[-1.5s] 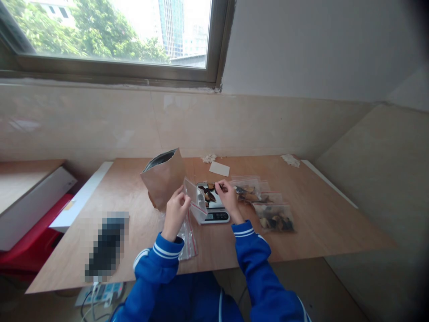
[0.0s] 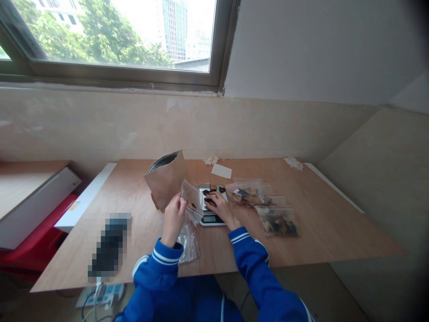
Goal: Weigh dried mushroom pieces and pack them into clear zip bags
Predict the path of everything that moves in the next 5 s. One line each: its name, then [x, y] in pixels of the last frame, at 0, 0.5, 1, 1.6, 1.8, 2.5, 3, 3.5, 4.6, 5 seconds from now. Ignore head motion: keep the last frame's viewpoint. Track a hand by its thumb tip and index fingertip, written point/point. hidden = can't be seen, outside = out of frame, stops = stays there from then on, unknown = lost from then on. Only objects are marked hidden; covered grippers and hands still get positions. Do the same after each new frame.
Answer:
clear zip bag with red seal: [192, 201] [192, 201] [195, 203] [193, 205] [194, 206] [195, 203] [195, 205] [194, 205] [202, 207] [201, 202]
handful of dried mushroom pieces: [210, 199] [211, 201] [196, 194] [194, 202] [194, 203] [195, 201] [193, 205] [192, 204] hidden hidden
left hand: [183, 198]/[186, 193] [182, 199]/[185, 194] [188, 200]/[191, 195] [183, 200]/[186, 194] [184, 200]/[187, 194] [183, 201]/[185, 192] [184, 205]/[188, 198] [183, 208]/[191, 206] [176, 200]/[178, 200] [170, 198]/[175, 197]
right hand: [207, 202]/[205, 199] [208, 203]/[209, 201] [192, 188]/[193, 188] [208, 193]/[204, 191] [210, 188]/[206, 185] [220, 194]/[216, 191] [210, 190]/[207, 180] [204, 208]/[197, 206] [224, 191]/[222, 197] [223, 193]/[218, 194]

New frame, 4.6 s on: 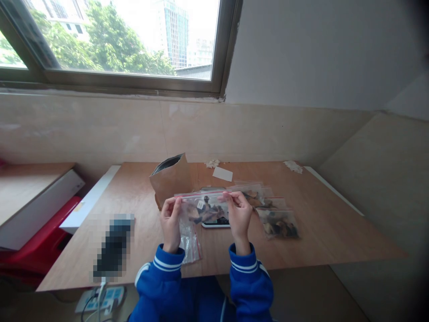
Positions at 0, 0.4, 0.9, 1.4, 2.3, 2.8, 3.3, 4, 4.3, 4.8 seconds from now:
clear zip bag with red seal: [204, 207] [203, 203] [205, 204] [194, 209] [190, 214] [192, 220] [193, 215] stops
left hand: [180, 201]/[181, 200] [174, 198]/[179, 198] [180, 198]/[182, 199] [187, 201]/[190, 199] [186, 202]/[187, 201] [187, 206]/[189, 204] [184, 204]/[185, 204] [183, 205]/[183, 206] [179, 204]/[180, 204] [174, 205]/[176, 208]
right hand: [226, 192]/[224, 198] [225, 194]/[220, 195] [230, 196]/[226, 198] [191, 197]/[191, 202] [192, 200]/[193, 206] [191, 205]/[190, 209] [196, 203]/[196, 207] [201, 206]/[201, 210] [206, 205]/[204, 209] [212, 200]/[208, 205]

